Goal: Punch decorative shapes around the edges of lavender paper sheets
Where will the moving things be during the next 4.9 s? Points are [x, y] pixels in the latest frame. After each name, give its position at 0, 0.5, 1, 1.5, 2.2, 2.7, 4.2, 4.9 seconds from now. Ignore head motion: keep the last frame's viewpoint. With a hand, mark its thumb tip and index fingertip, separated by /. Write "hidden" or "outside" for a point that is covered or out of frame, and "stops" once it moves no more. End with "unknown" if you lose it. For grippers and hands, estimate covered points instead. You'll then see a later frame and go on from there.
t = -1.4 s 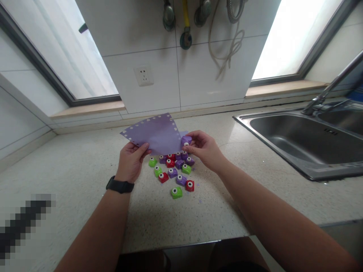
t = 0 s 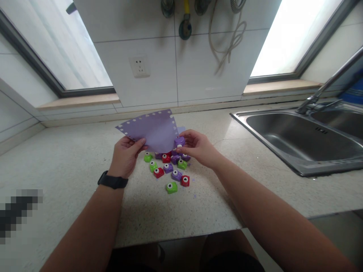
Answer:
right hand: [176, 152]/[179, 139] [175, 154]/[175, 143] [175, 156]/[181, 148] [175, 156]/[183, 147] stops

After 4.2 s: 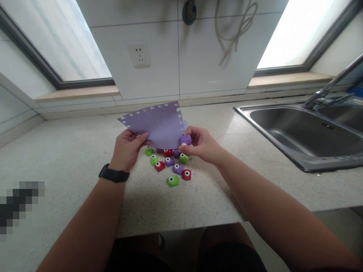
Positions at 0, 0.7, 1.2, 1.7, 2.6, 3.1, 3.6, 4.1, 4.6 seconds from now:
lavender paper sheet with punched edges: [156, 125] [156, 126] [148, 151] [151, 155] [149, 153] [145, 153] [139, 155] [138, 158] [151, 131]
purple craft punch: [185, 141] [186, 142] [187, 147] [189, 149] [185, 147] [185, 144] [186, 142] [184, 147] [186, 149]
left hand: [150, 135]/[144, 131] [150, 135]/[145, 132] [144, 136]/[145, 132] [147, 142]/[147, 133] [148, 143]/[148, 135] [137, 142]/[139, 136] [119, 143]/[130, 139] [124, 140]/[133, 139] [141, 130]/[138, 127]
right hand: [177, 150]/[185, 140] [178, 150]/[186, 142] [182, 150]/[185, 147] [183, 152]/[185, 149] [181, 153]/[180, 146] [183, 149]/[178, 142] [185, 146]/[180, 139] [179, 152]/[178, 146] [179, 151]/[183, 153]

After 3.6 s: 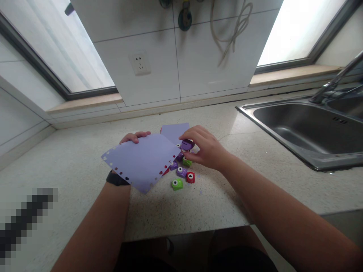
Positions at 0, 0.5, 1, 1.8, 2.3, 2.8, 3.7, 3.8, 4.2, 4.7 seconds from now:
lavender paper sheet with punched edges: [142, 160] [142, 163] [153, 136] [152, 129] [153, 130] [152, 130] [151, 129] [151, 130] [147, 129] [151, 129]
purple craft punch: [187, 145] [186, 150] [188, 152] [190, 168] [190, 171] stops
red craft punch: [164, 170] [164, 170] [164, 170] [164, 170] [164, 170] [164, 170] [168, 170] [166, 169] [188, 130] [189, 132]
left hand: [123, 149]/[134, 144] [128, 146]/[136, 145] [143, 136]/[141, 133] [145, 136]/[143, 131] [145, 136]/[143, 132] [145, 136]/[143, 131] [143, 135]/[141, 131] [143, 135]/[141, 131] [141, 134]/[138, 131] [143, 135]/[141, 132]
right hand: [187, 150]/[181, 143] [181, 155]/[180, 149] [182, 154]/[186, 156] [188, 167]/[190, 168] [191, 175]/[195, 171] [178, 168]/[181, 164] [168, 174]/[165, 171] [165, 175]/[163, 171] [186, 131]/[191, 128] [191, 128]/[192, 127]

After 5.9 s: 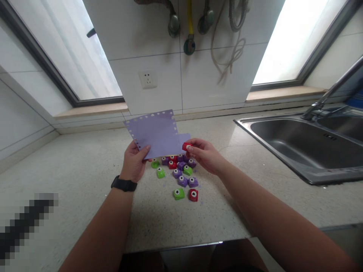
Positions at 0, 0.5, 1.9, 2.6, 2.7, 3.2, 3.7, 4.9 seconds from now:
lavender paper sheet with punched edges: [154, 135] [157, 137] [160, 138] [161, 137] stops
red craft punch: [187, 147] [185, 150] [183, 156] [184, 156] stops
left hand: [152, 146]/[146, 140] [153, 146]/[147, 140] [156, 148]/[151, 142] [159, 152]/[152, 143] stops
right hand: [186, 148]/[186, 146] [184, 152]/[183, 149] [181, 159]/[182, 154] [180, 160]/[183, 155] [180, 160]/[183, 155] [180, 159]/[183, 154] [180, 162]/[184, 155] [181, 161]/[188, 155]

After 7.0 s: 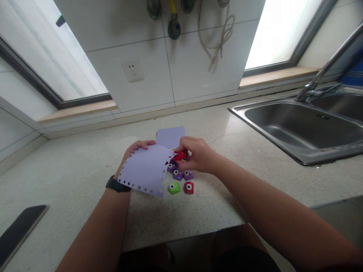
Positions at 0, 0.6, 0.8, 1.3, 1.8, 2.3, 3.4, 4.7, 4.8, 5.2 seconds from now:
lavender paper sheet with punched edges: [146, 168] [146, 168] [145, 168] [144, 166] [141, 167] [137, 155] [146, 132] [155, 130] [156, 130] [161, 131]
red craft punch: [180, 156] [179, 153] [178, 153] [179, 153] [179, 153] [181, 147] [167, 166] [167, 180] stops
left hand: [148, 157]/[146, 149] [145, 156]/[143, 149] [143, 157]/[143, 149] [138, 153]/[139, 148] [128, 157]/[134, 149] [138, 145]/[139, 145] [143, 142]/[141, 138] [152, 145]/[151, 139] [155, 146]/[153, 140] [159, 150]/[163, 152]
right hand: [181, 161]/[180, 156] [178, 160]/[176, 151] [177, 161]/[176, 152] [178, 161]/[177, 151] [178, 161]/[176, 152] [178, 154]/[176, 146] [165, 164]/[163, 165] [171, 146]/[170, 151] [172, 144]/[173, 150] [181, 134]/[183, 140]

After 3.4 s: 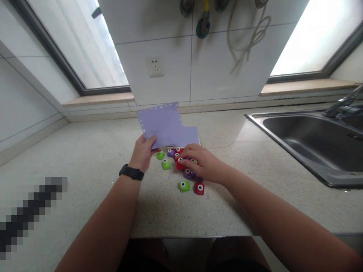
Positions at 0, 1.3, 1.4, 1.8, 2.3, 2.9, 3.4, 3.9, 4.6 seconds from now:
lavender paper sheet with punched edges: [162, 127] [173, 127] [174, 126] [179, 128] [180, 141] [171, 137] [169, 136] stops
red craft punch: [180, 163] [178, 178] stops
left hand: [159, 136]/[156, 133] [168, 141]/[166, 135] [171, 142]/[169, 136] [175, 147]/[177, 149] [165, 141]/[168, 138] [164, 138]/[162, 135] [162, 137]/[161, 135] [160, 137]/[159, 134] [159, 136]/[158, 133]
right hand: [180, 161]/[176, 162] [186, 145]/[184, 150] [188, 143]/[187, 149] [198, 133]/[199, 140] [200, 133]/[200, 140] [199, 136]/[195, 137] [197, 150]/[197, 152] [205, 146]/[205, 150] [192, 155]/[190, 155]

